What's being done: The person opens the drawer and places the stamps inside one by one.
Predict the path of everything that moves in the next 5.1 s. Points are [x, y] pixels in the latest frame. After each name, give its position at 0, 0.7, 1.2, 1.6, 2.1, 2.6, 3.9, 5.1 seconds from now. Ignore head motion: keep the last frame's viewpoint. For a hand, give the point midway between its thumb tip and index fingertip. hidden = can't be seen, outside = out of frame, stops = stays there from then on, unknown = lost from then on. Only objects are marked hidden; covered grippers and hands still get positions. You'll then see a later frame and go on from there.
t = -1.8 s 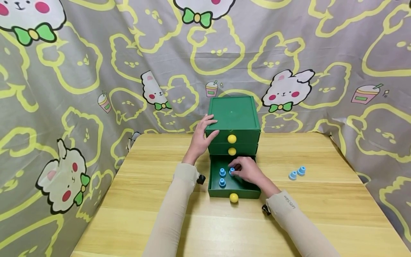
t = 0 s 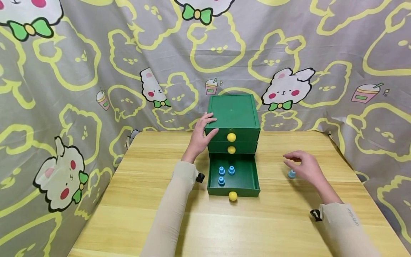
small blue stamp: [292, 173] [293, 174] [290, 174] [284, 168] [274, 164] [256, 163] [238, 173] [237, 176]
right hand: [286, 159] [290, 173] [290, 173] [287, 167] [276, 163] [258, 164] [237, 175] [235, 178]

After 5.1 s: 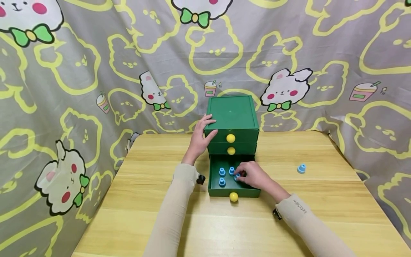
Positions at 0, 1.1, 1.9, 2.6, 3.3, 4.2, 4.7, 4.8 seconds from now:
small blue stamp: [302, 168] [302, 168] [302, 168] [302, 168] [301, 168] [297, 167] [285, 161] [283, 160]
right hand: [235, 179] [247, 170] [264, 163] [293, 163] [303, 167] [300, 165] [288, 160] [285, 159]

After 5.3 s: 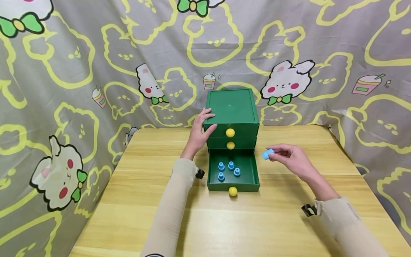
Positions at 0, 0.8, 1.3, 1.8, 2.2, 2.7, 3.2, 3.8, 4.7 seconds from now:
small blue stamp: [268, 153] [246, 156] [241, 157] [240, 160] [239, 161] [240, 162] stops
right hand: [269, 153] [249, 154] [244, 157] [241, 160] [241, 162] [241, 163] stops

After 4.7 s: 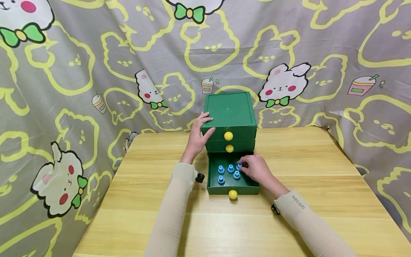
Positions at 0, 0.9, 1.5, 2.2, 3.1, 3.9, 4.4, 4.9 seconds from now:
left hand: [213, 124] [214, 123] [214, 123] [214, 123] [213, 123] [215, 123] [210, 126] [191, 141]
right hand: [239, 167] [238, 169] [238, 168] [239, 169] [239, 169] [240, 168] [245, 163] [272, 145]

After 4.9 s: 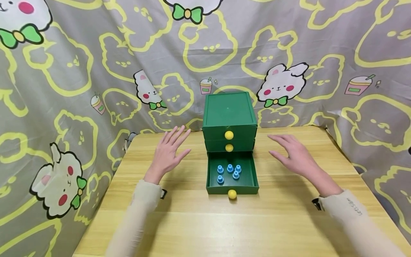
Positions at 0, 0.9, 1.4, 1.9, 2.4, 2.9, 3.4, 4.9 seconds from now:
green drawer with yellow knob: [232, 176] [232, 176] [231, 176] [229, 174] [231, 173] [231, 171] [230, 168] [229, 158]
left hand: [189, 141] [176, 148] [208, 124] stops
right hand: [270, 144] [271, 151] [231, 196] [228, 195] [230, 194] [230, 191] [230, 185] [228, 162]

